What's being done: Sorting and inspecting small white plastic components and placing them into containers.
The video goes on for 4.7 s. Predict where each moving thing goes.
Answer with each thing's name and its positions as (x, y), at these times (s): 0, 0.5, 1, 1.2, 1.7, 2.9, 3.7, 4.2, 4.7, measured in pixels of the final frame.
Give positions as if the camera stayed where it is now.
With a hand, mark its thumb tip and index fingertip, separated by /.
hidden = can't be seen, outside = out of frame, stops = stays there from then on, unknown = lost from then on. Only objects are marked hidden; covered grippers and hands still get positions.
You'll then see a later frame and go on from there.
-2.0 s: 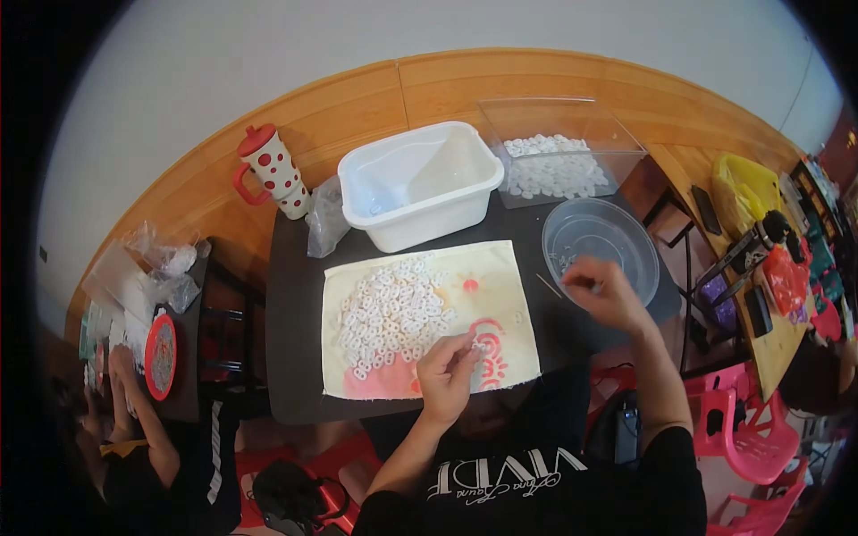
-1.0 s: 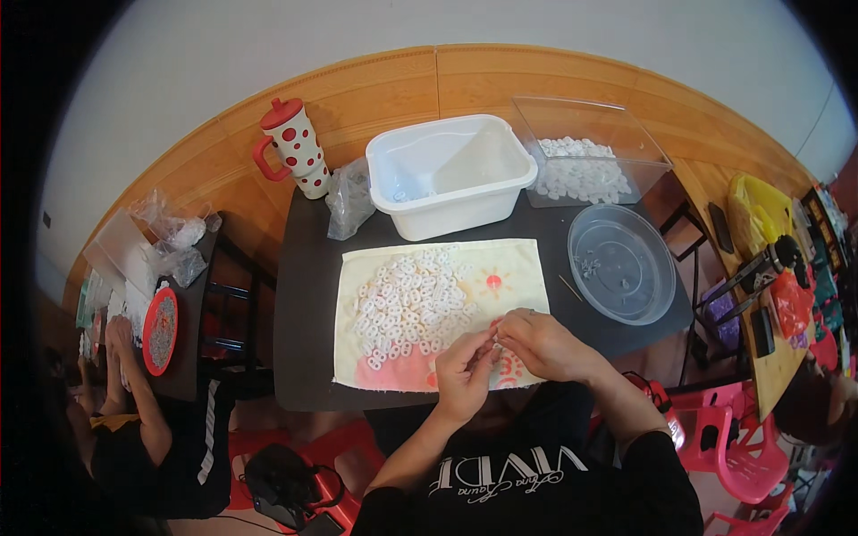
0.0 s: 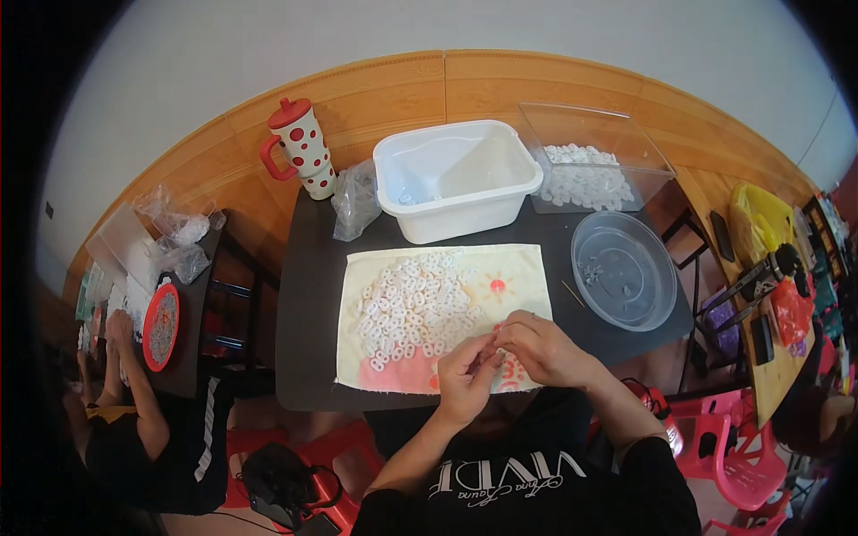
small white plastic component: (499, 350) (468, 347) (462, 344) (474, 338) (492, 339) (490, 344) (488, 316) hidden hidden
small white plastic cover piece: hidden hidden (481, 313) (493, 311) (499, 320) (493, 331) (489, 312) hidden hidden
left hand: (498, 354)/(496, 332) (462, 356)/(459, 343) (455, 351)/(454, 342) (469, 344)/(468, 334) (487, 342)/(483, 318) (490, 345)/(485, 320) (482, 326)/(484, 304) (476, 326)/(484, 319) (475, 329)/(480, 325)
right hand: (509, 351)/(502, 344) (507, 314)/(499, 307) (484, 319)/(483, 310) (496, 315)/(491, 307) (507, 321)/(498, 313) (505, 333)/(495, 325) (508, 316)/(498, 309) (503, 337)/(499, 329) (504, 339)/(499, 331)

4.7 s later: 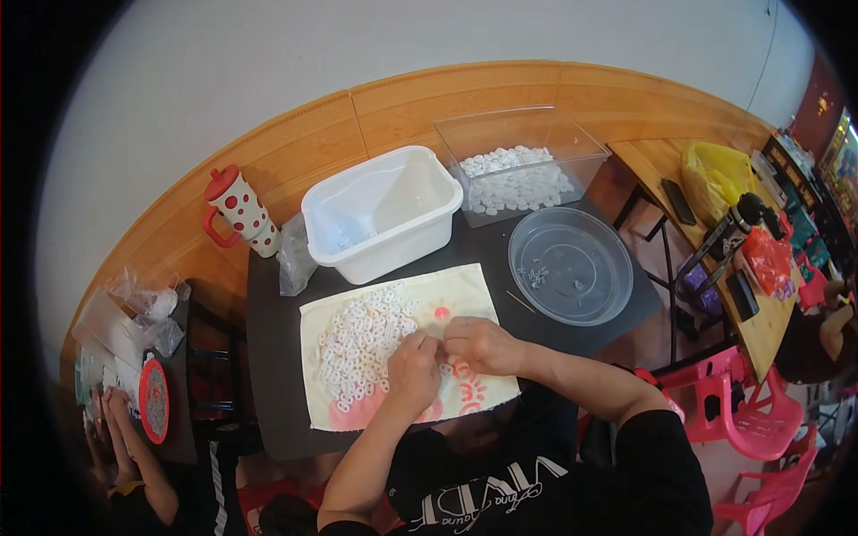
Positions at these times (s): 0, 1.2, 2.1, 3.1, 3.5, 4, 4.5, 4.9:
left hand: (432, 355)/(436, 350) (443, 361)/(442, 344) (414, 373)/(416, 362) (461, 377)/(457, 368) (442, 365)/(447, 351) (431, 366)/(434, 355) (450, 367)/(449, 354) (447, 366)/(443, 359)
right hand: (462, 360)/(454, 354) (454, 353)/(454, 355) (456, 370)/(458, 364) (474, 351)/(470, 347) (470, 357)/(461, 351) (459, 364)/(455, 357) (466, 356)/(465, 353) (589, 296)/(587, 291)

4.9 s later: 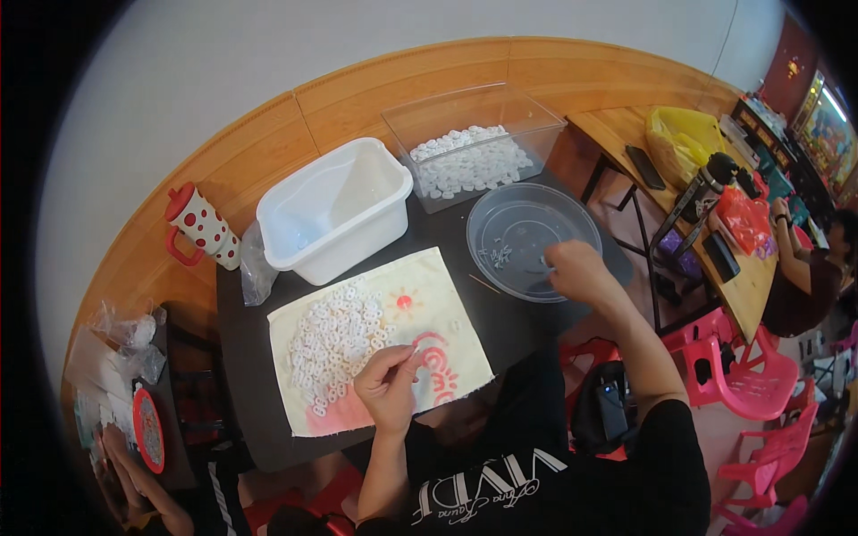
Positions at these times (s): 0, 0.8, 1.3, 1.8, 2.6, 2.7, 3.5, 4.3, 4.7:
small white plastic component: (414, 346) (424, 358) (422, 360) (419, 363) (420, 361) (420, 361) (396, 356) stops
left hand: (416, 357)/(410, 351) (417, 364)/(414, 349) (420, 366)/(411, 347) (417, 368)/(411, 353) (414, 366)/(413, 358) (414, 366)/(413, 358) (392, 364)/(387, 355) stops
right hand: (557, 271)/(554, 266) (464, 326)/(460, 323) (428, 354)/(422, 350) (426, 358)/(422, 357) (424, 355)/(420, 351) (424, 355)/(420, 351) (405, 327)/(402, 322) (412, 347)/(406, 339) (410, 341)/(415, 338)

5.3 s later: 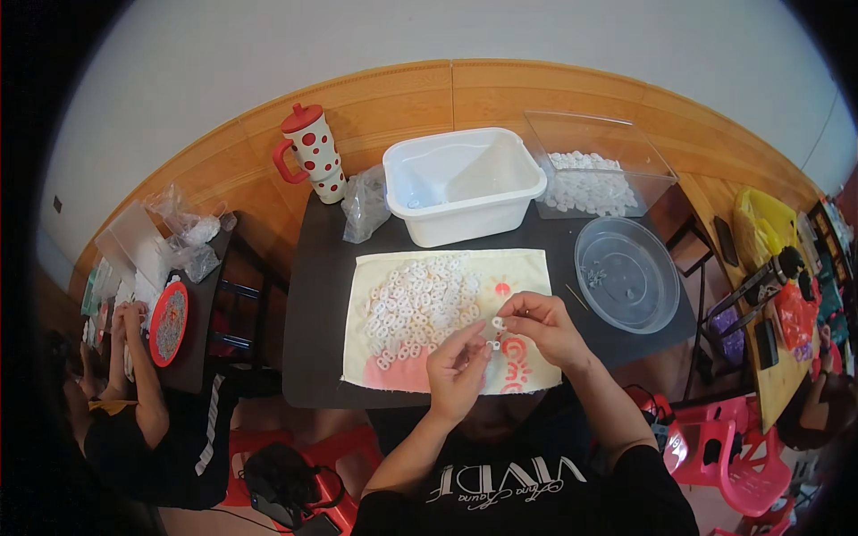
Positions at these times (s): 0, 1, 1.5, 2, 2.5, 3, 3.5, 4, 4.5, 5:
small white plastic component: (495, 344) (492, 346) hidden hidden hidden (588, 138) hidden hidden hidden hidden
small white plastic cover piece: (497, 323) (491, 338) hidden hidden hidden (589, 136) hidden hidden hidden hidden
left hand: (487, 349)/(484, 323) (484, 349)/(485, 329) (481, 354)/(486, 337) (484, 363)/(483, 356) (476, 375)/(479, 366) (486, 367)/(493, 351) (476, 358)/(481, 347) (473, 351)/(478, 337) (480, 343)/(485, 335) (492, 353)/(496, 345)
right hand: (506, 324)/(499, 319) (500, 344)/(492, 335) (502, 353)/(493, 348) (505, 362)/(496, 357) (502, 379)/(496, 370) (606, 145)/(607, 143) (483, 319)/(485, 312) (490, 350)/(492, 343) (609, 278)/(603, 269) (611, 282)/(610, 278)

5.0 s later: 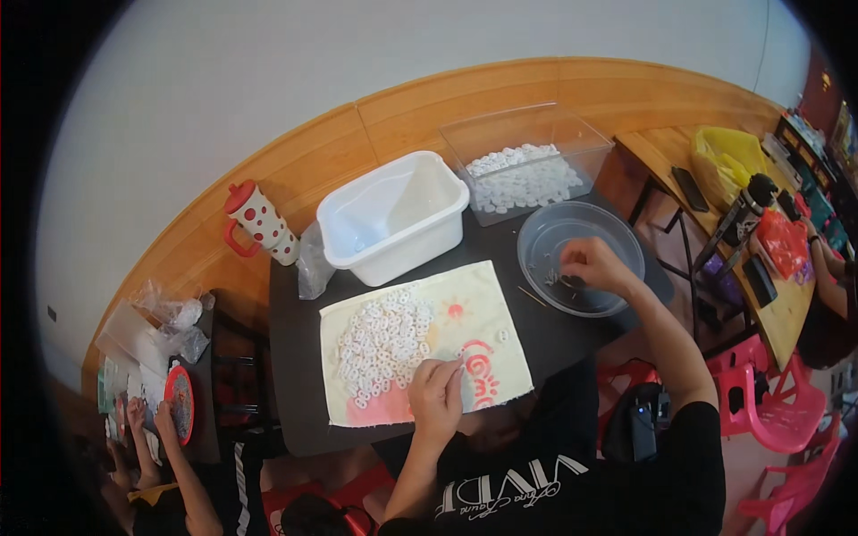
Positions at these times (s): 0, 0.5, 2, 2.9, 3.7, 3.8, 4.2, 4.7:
small white plastic component: (461, 359) (461, 357) (462, 356) (456, 350) (454, 366) (454, 366) (442, 353) (431, 357)
left hand: (460, 371)/(461, 362) (455, 369)/(456, 361) (463, 371)/(461, 364) (450, 354)/(454, 342) (446, 357)/(448, 347) (446, 357)/(448, 347) (439, 357)/(438, 344) (427, 363)/(426, 352)
right hand: (568, 269)/(566, 265) (573, 259)/(571, 256) (576, 267)/(570, 265) (469, 342)/(467, 342) (457, 350)/(456, 351) (456, 351)/(455, 350) (471, 333)/(465, 330) (469, 370)/(461, 362)

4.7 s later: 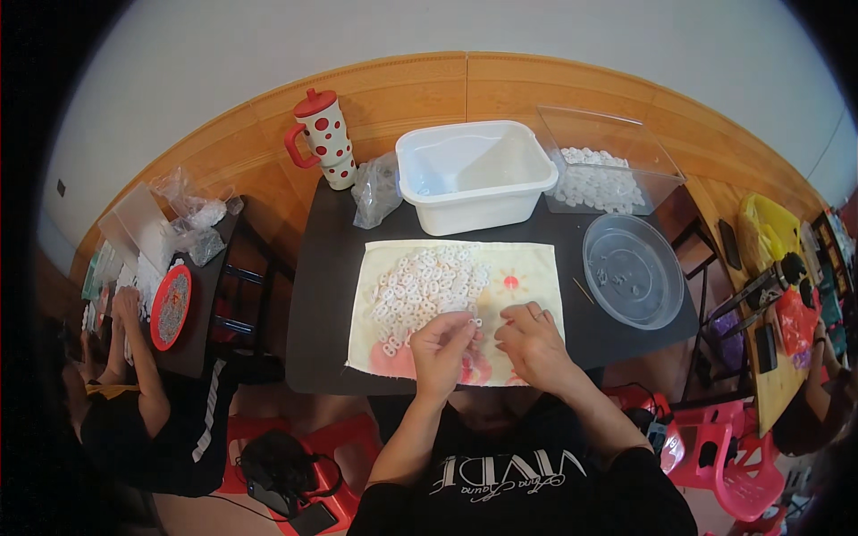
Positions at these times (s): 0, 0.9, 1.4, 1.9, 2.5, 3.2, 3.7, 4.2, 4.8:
small white plastic component: (476, 322) (489, 333) (482, 326) (482, 327) (481, 325) (482, 331) (483, 331) (498, 338) (496, 338)
small white plastic cover piece: hidden hidden hidden hidden hidden hidden (504, 312) (500, 319) (494, 327)
left hand: (470, 327)/(472, 315) (486, 337)/(485, 312) (475, 329)/(475, 313) (474, 330)/(475, 320) (470, 331)/(474, 320) (473, 335)/(475, 321) (474, 337)/(476, 320) (490, 342)/(489, 313) (488, 341)/(490, 318)
right hand: (507, 345)/(502, 335) (498, 328)/(484, 315) (517, 306)/(513, 298) (507, 324)/(509, 320) (501, 330)/(505, 324) (517, 315)/(515, 308) (507, 321)/(503, 316) (506, 321)/(503, 317) (503, 333)/(501, 328)

